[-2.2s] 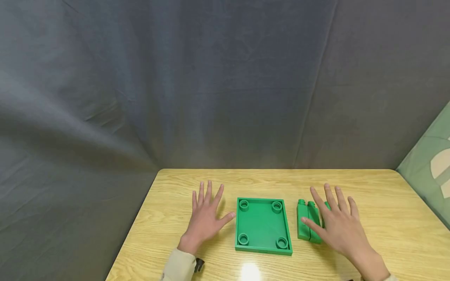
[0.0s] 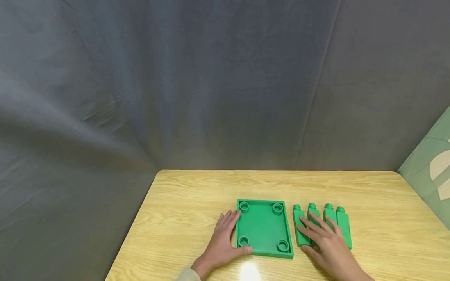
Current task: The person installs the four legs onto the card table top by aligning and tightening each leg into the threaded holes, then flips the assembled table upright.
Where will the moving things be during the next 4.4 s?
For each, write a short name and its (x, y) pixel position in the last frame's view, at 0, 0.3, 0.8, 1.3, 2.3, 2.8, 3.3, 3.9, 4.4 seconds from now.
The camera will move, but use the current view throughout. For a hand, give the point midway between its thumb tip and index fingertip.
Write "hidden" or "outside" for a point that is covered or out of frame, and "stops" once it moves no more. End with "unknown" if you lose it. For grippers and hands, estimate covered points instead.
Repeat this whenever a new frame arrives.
green plastic table leg: (300, 226) (300, 225) (300, 224) (300, 223) (309, 219) (313, 217) (304, 206) (275, 199) (262, 193)
right hand: (303, 237) (301, 237) (299, 234) (301, 233) (323, 214) (329, 208) (322, 196) (291, 187) (271, 181)

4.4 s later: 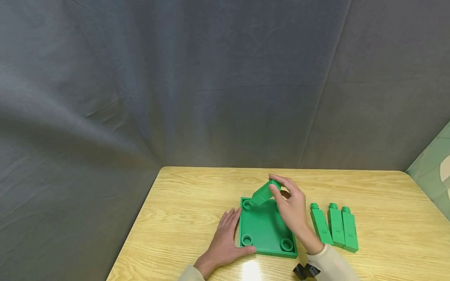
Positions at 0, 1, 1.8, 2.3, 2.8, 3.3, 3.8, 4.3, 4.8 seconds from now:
green plastic table leg: (265, 193) (252, 195) (248, 196) stops
right hand: (275, 181) (255, 183) (248, 183) (253, 182) (249, 186) stops

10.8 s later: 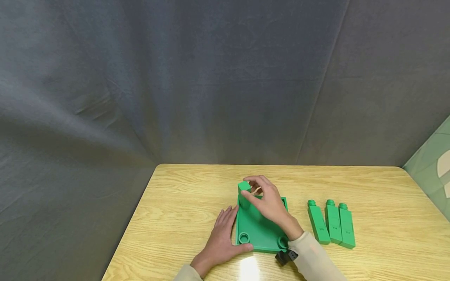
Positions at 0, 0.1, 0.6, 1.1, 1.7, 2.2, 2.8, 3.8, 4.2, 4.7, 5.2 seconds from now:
green plastic table leg: (318, 222) (318, 222) (318, 222) (318, 222) (318, 222) (318, 222) (318, 222) (318, 222) (318, 222) (312, 218) (311, 215)
right hand: (248, 186) (248, 187) (248, 188) (248, 188) (269, 187) (303, 196) (331, 205) (324, 223) (323, 230) (318, 227) (317, 227)

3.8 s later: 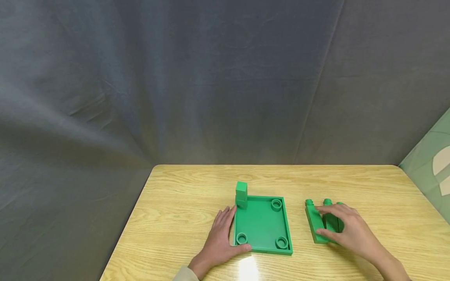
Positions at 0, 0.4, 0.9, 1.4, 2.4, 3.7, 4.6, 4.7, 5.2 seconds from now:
green plastic table leg: (316, 221) (315, 221) (310, 217) (308, 214) (308, 208) (309, 203) (284, 193) (283, 193) (280, 196)
right hand: (322, 222) (321, 229) (316, 227) (315, 226) (323, 213) (316, 194) (288, 183) (286, 183) (284, 186)

